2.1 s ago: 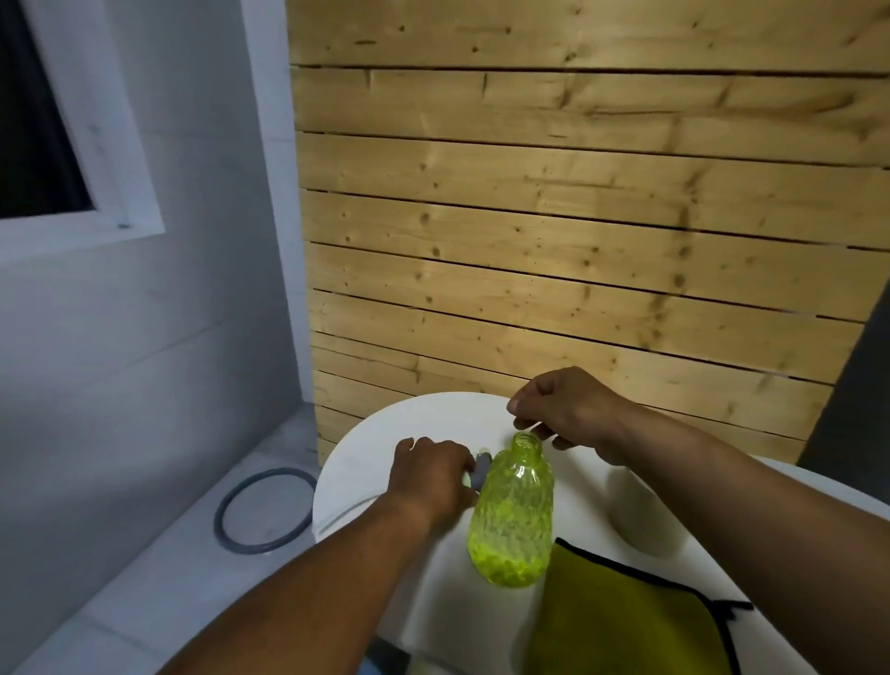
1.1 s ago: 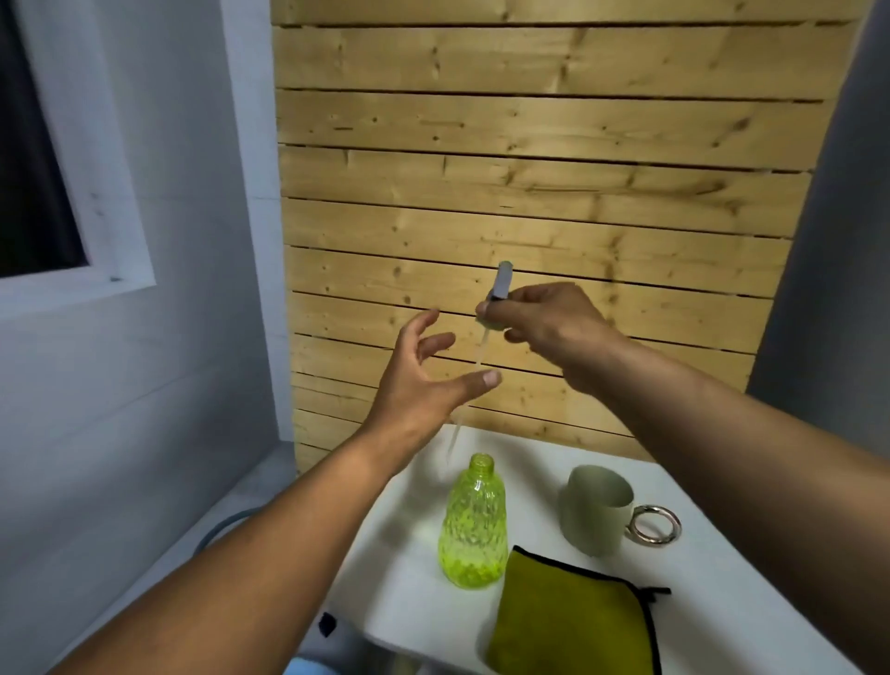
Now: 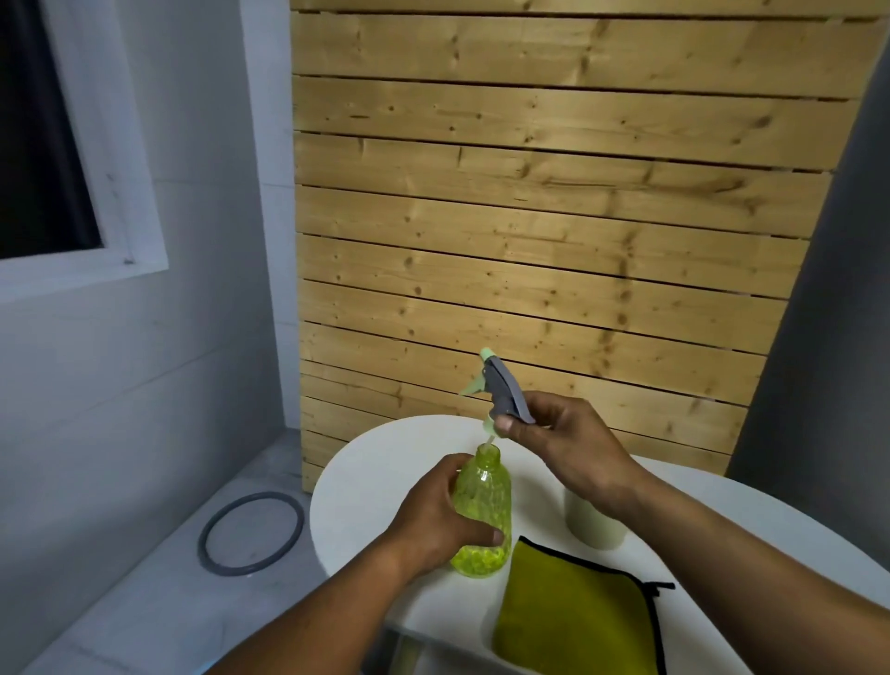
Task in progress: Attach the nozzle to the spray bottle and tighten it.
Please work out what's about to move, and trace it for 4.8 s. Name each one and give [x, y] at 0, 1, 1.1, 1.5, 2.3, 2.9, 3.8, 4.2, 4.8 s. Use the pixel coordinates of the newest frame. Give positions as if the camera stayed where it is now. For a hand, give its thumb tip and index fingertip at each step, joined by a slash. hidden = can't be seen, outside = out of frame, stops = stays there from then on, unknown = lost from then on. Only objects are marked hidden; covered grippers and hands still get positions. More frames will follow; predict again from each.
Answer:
green translucent spray bottle: [483, 512] [438, 521] [437, 521] [435, 526] [434, 522] stops
grey and green trigger nozzle: [503, 390] [440, 423] [439, 422] [437, 426] [432, 422] [428, 422] [435, 428] stops
left hand: [508, 544]/[484, 467] [466, 534]/[441, 461] [467, 515]/[441, 452] [474, 513]/[438, 459] [474, 517]/[429, 466] [470, 519]/[423, 462] [428, 426]/[431, 408] stops
right hand: [500, 418]/[491, 410] [448, 447]/[429, 424] [446, 449]/[431, 423] [431, 459]/[429, 442] [413, 461]/[449, 460] [415, 452]/[444, 447] [421, 475]/[434, 450] [430, 462]/[428, 447] [426, 457]/[425, 449]

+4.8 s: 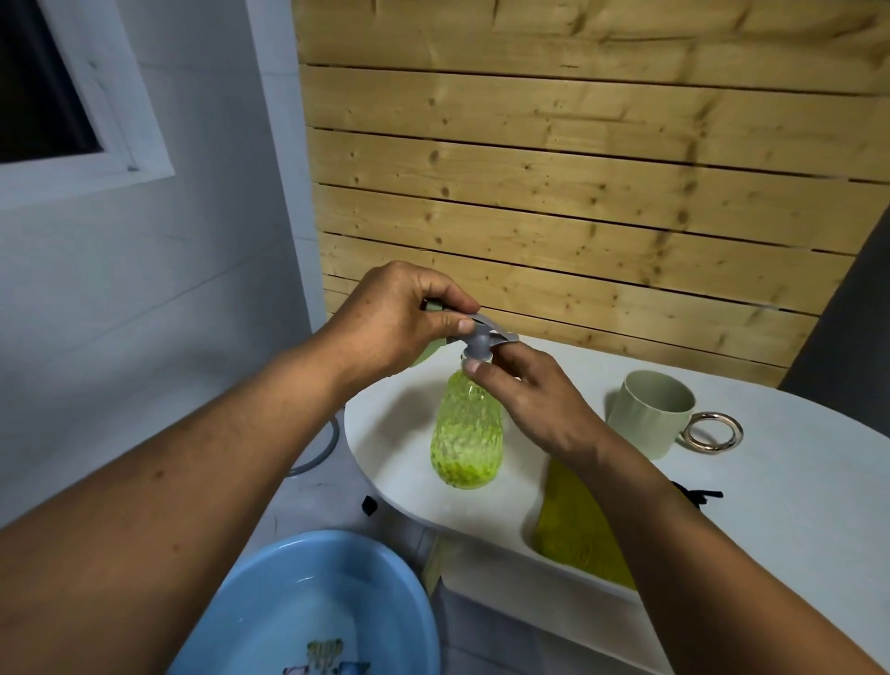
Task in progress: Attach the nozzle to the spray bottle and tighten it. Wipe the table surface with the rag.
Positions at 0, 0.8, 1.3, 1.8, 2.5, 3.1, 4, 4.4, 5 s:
green translucent spray bottle: [467, 430] [470, 432] [469, 432] [470, 431] [478, 422] [588, 372] [594, 396] stops
grey and green trigger nozzle: [478, 334] [479, 336] [477, 336] [478, 334] [474, 331] [597, 280] [601, 298] stops
yellow-green rag with black trim: [587, 519] [587, 519] [587, 519] [587, 519] [587, 519] [587, 519] [587, 519] [601, 507] [455, 468]
left hand: [470, 325]/[475, 307] [471, 327]/[477, 310] [473, 328]/[477, 310] [472, 330]/[476, 312] [515, 446]/[471, 391] [612, 395]/[585, 343] [481, 371]/[479, 341] [435, 379]/[453, 348] [424, 381]/[443, 352]
right hand: [465, 362]/[462, 355] [452, 364]/[468, 335] [458, 366]/[464, 342] [454, 368]/[465, 348] [539, 326]/[513, 335] [703, 304]/[697, 287] [591, 450]/[588, 473] [570, 533]/[564, 464] [422, 477]/[420, 460]

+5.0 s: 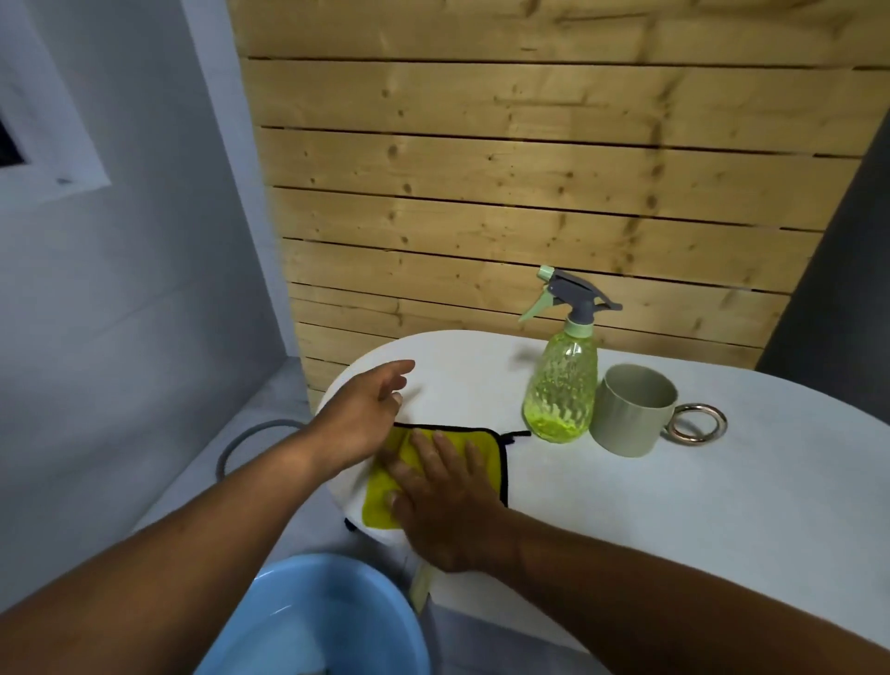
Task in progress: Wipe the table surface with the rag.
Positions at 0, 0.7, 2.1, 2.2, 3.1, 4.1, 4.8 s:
green translucent spray bottle: [563, 387] [563, 387] [563, 387] [563, 387] [563, 387] [576, 352] [577, 386]
grey and green trigger nozzle: [574, 294] [574, 294] [574, 294] [574, 294] [574, 294] [579, 250] [578, 293]
yellow-green rag with black trim: [435, 480] [663, 543] [645, 558] [645, 558] [586, 539] [536, 485] [559, 539]
pale green mug with ring handle: [634, 409] [634, 409] [659, 417] [652, 421] [641, 410] stops
left hand: [393, 394]/[412, 361] [628, 475]/[645, 443] [663, 428]/[687, 367] [658, 432]/[682, 372] [578, 425]/[529, 359] [600, 381]/[572, 316] [591, 418]/[573, 354]
right hand: [397, 499]/[395, 478] [638, 583]/[613, 494] [636, 594]/[610, 531] [633, 595]/[607, 533] [563, 565]/[544, 504] [521, 485]/[503, 465] [544, 580]/[523, 520]

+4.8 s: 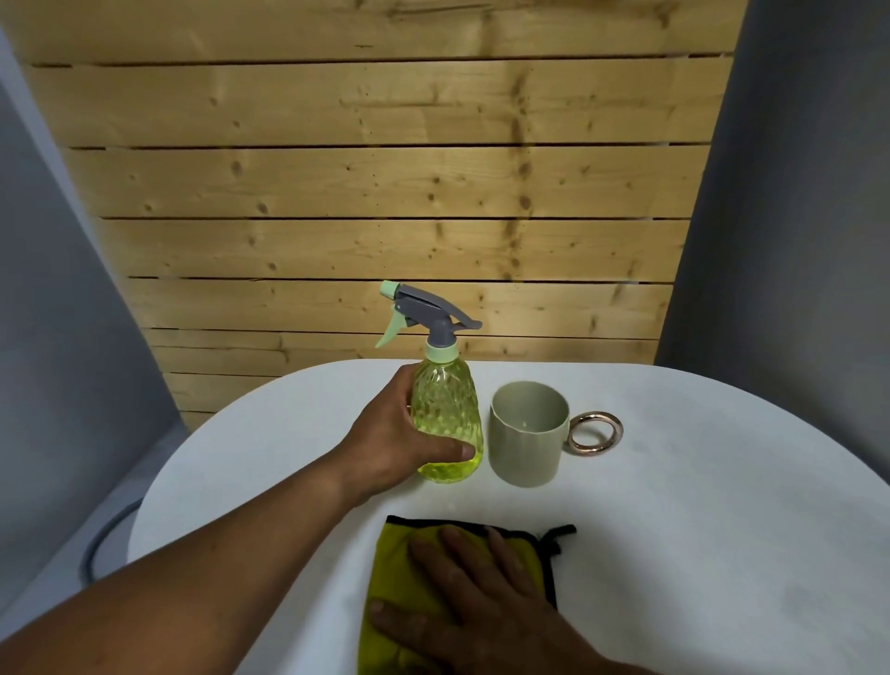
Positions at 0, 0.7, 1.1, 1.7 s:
yellow-green rag with black trim: [459, 598] [470, 629] [485, 615] [493, 597]
left hand: [469, 453]/[446, 380] [457, 635]/[464, 517] [474, 658]/[480, 521] [500, 666]/[509, 537]
right hand: outside/[399, 596] [509, 635]/[482, 539] outside/[524, 576] [543, 552]/[570, 550]

